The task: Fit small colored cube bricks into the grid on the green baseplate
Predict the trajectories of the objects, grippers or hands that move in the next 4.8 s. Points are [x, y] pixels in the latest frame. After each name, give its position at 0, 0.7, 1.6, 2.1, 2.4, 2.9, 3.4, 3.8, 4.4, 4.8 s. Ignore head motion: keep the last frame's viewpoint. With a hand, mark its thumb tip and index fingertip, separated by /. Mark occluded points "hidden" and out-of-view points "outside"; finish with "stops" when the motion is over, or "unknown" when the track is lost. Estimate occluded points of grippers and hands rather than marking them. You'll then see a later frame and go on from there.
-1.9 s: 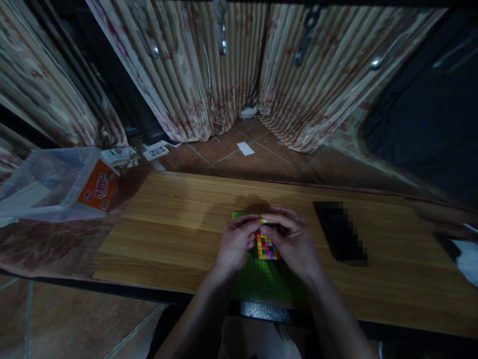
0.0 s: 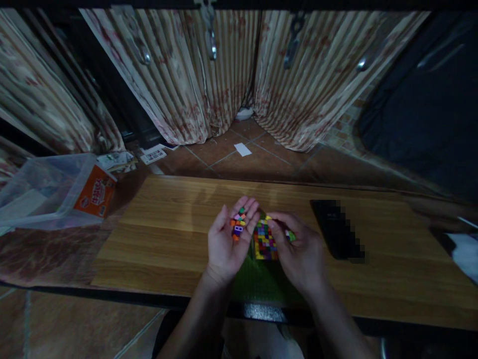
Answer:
lavender cube brick: hidden hidden hidden [240, 230] [245, 231] [266, 224] [268, 225] [274, 225] [267, 223] hidden
left hand: [228, 205]/[244, 202] [259, 218]/[257, 218] [265, 223]/[261, 221] [223, 203]/[249, 201] [227, 205]/[254, 203] [251, 212]/[254, 220] [268, 221]/[265, 232] [256, 213]/[253, 224] [265, 221]/[261, 222] [267, 223]/[262, 223]
right hand: [271, 222]/[264, 218] [268, 227]/[262, 227] [271, 226]/[263, 224] [250, 236]/[243, 234] [251, 235]/[245, 232] [266, 228]/[265, 226] [269, 228]/[267, 223] [278, 224]/[272, 225] [270, 225]/[267, 223] [271, 224]/[268, 220]

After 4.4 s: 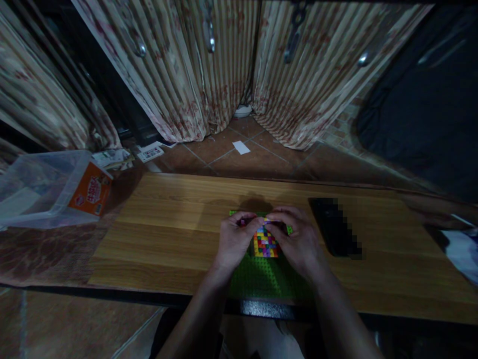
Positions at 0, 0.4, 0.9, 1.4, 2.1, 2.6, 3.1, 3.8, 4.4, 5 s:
handful of small colored bricks: hidden hidden hidden [236, 220] [250, 225] [233, 223] [235, 225] hidden hidden [238, 221]
purple cube brick: hidden hidden hidden hidden [247, 233] [230, 229] hidden hidden hidden hidden
left hand: [264, 219]/[259, 219] [266, 221]/[261, 220] [265, 221]/[262, 220] [242, 202]/[250, 209] [228, 198]/[263, 202] [225, 201]/[243, 203] [239, 207]/[245, 208] [250, 211]/[250, 211] [253, 212]/[252, 211] [231, 198]/[247, 202]
right hand: [268, 223]/[265, 221] [270, 222]/[267, 218] [267, 219]/[266, 218] [277, 217]/[273, 212] [260, 224]/[255, 220] [289, 216]/[285, 211] [278, 224]/[275, 225] [277, 222]/[272, 221] [277, 219]/[278, 215] [278, 218]/[276, 215]

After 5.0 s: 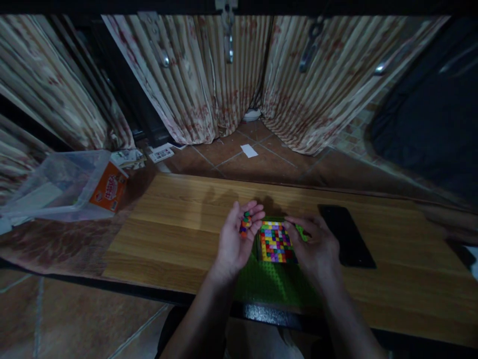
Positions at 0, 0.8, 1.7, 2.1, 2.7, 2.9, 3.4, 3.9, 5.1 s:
handful of small colored bricks: [246, 223] [262, 229] hidden hidden hidden hidden hidden hidden [255, 217]
orange cube brick: hidden hidden hidden [253, 209] [260, 213] [261, 213] [275, 220] [296, 223] hidden
purple cube brick: hidden [259, 236] hidden hidden hidden hidden hidden hidden [262, 213]
left hand: [240, 200]/[256, 205] [250, 201]/[277, 206] [282, 223]/[284, 232] [259, 209]/[254, 215] [266, 212]/[262, 219] [266, 212]/[262, 219] [278, 221]/[277, 228] [258, 206]/[260, 215] [243, 203]/[264, 202]
right hand: [286, 222]/[284, 219] [272, 226]/[268, 226] [285, 224]/[279, 218] [290, 226]/[289, 223] [281, 228]/[283, 220] [281, 228]/[282, 216] [285, 226]/[277, 217] [298, 225]/[295, 221] [290, 224]/[289, 216]

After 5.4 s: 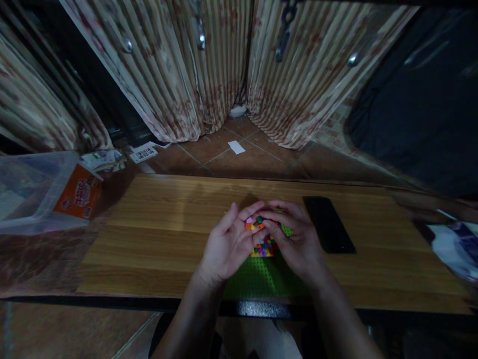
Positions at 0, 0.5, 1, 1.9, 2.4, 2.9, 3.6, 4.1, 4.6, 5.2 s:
handful of small colored bricks: [254, 223] [239, 218] [237, 218] [250, 221] [242, 217] [232, 219] [232, 220] [234, 221] [247, 221] [251, 228]
purple cube brick: [261, 219] [286, 217] [276, 222] hidden hidden hidden hidden hidden hidden hidden
orange cube brick: [247, 219] [245, 220] [243, 220] [256, 224] [290, 210] [281, 221] [287, 216] [278, 216] hidden hidden
green cube brick: [258, 220] [244, 214] [241, 215] [254, 216] [247, 214] [235, 216] [235, 218] [237, 219] [253, 218] [256, 223]
yellow cube brick: hidden [239, 222] [236, 222] [248, 225] [242, 221] hidden hidden hidden [247, 225] [253, 231]
orange cube brick: hidden [233, 221] [232, 221] [244, 224] [238, 221] hidden hidden hidden [243, 224] [249, 230]
pink cube brick: [249, 220] [235, 214] [232, 215] [245, 218] [239, 216] hidden hidden hidden [244, 218] [251, 224]
left hand: [236, 202]/[264, 205] [228, 199]/[251, 200] [227, 200]/[247, 201] [232, 198]/[260, 201] [230, 199]/[253, 201] [236, 206]/[242, 205] [236, 207]/[242, 206] [236, 208]/[242, 206] [232, 199]/[260, 203] [241, 202]/[271, 211]
right hand: [267, 223]/[259, 216] [287, 219]/[285, 215] [276, 223]/[276, 220] [265, 228]/[260, 221] [289, 214]/[287, 215] [281, 224]/[281, 219] [285, 219]/[284, 216] [276, 218]/[277, 217] [280, 218]/[275, 213] [263, 226]/[257, 221]

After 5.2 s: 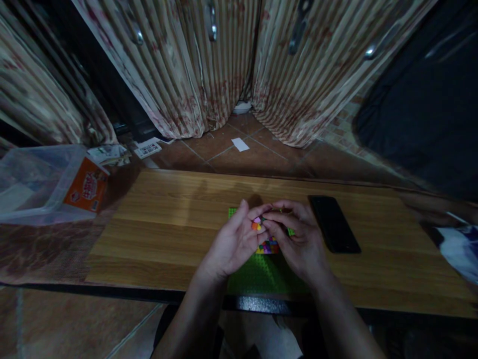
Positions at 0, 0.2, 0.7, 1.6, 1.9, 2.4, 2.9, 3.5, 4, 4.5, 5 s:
handful of small colored bricks: [257, 224] [239, 217] [225, 219] [236, 224] [234, 222] [245, 216] [234, 216] [231, 221] [239, 223] [237, 213] [248, 215]
green cube brick: [262, 219] [276, 214] [261, 220] hidden hidden hidden hidden hidden hidden hidden hidden
yellow cube brick: [259, 227] [241, 219] [226, 221] hidden hidden [248, 219] [272, 219] [265, 219] hidden hidden hidden
orange cube brick: [255, 226] [238, 218] [223, 218] [236, 224] [234, 222] [244, 219] [233, 219] [231, 221] [239, 223] [238, 216] [249, 219]
pink cube brick: [257, 220] [240, 213] hidden hidden hidden [244, 212] [234, 212] hidden hidden [237, 210] [248, 213]
left hand: [247, 198]/[278, 208] [231, 194]/[258, 200] [230, 201]/[237, 201] [242, 206]/[248, 206] [239, 202]/[248, 205] [229, 193]/[258, 196] [228, 196]/[247, 198] [236, 205]/[242, 205] [244, 207]/[251, 207] [230, 193]/[250, 197] [234, 195]/[261, 198]
right hand: [269, 223]/[262, 218] [277, 217]/[274, 215] [262, 224]/[261, 222] [261, 223]/[262, 218] [261, 224]/[261, 218] [251, 226]/[249, 221] [274, 222]/[273, 222] [268, 221]/[268, 220] [262, 223]/[263, 214] [268, 219]/[267, 213] [253, 222]/[251, 220]

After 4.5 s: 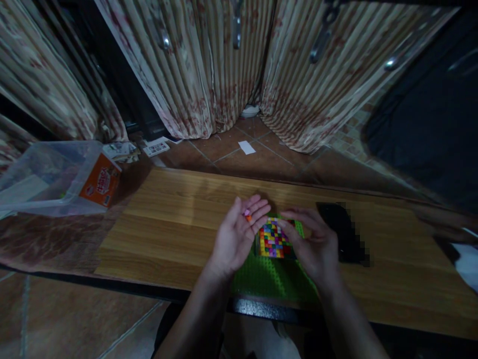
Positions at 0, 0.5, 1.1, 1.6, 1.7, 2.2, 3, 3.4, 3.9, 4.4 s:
handful of small colored bricks: [248, 215] [259, 218] hidden hidden hidden hidden hidden hidden hidden hidden
orange cube brick: [249, 218] [260, 222] [282, 226] [274, 227] [277, 226] hidden hidden hidden hidden hidden
pink cube brick: [247, 212] [259, 216] hidden hidden hidden hidden [257, 218] [270, 216] [265, 224] [267, 224]
left hand: [241, 195]/[261, 200] [246, 197]/[273, 201] [247, 206]/[251, 207] [249, 208]/[251, 208] [249, 208]/[251, 207] [249, 207]/[252, 207] [241, 197]/[270, 203] [254, 205]/[264, 202] [263, 221]/[267, 216] [268, 223]/[266, 216]
right hand: [278, 223]/[277, 217] [263, 225]/[261, 223] [284, 229]/[281, 228] [277, 227]/[276, 224] [279, 227]/[278, 224] [279, 221]/[280, 218] [265, 224]/[260, 216] [273, 220]/[268, 217] [267, 226]/[267, 222] [271, 225]/[268, 222]

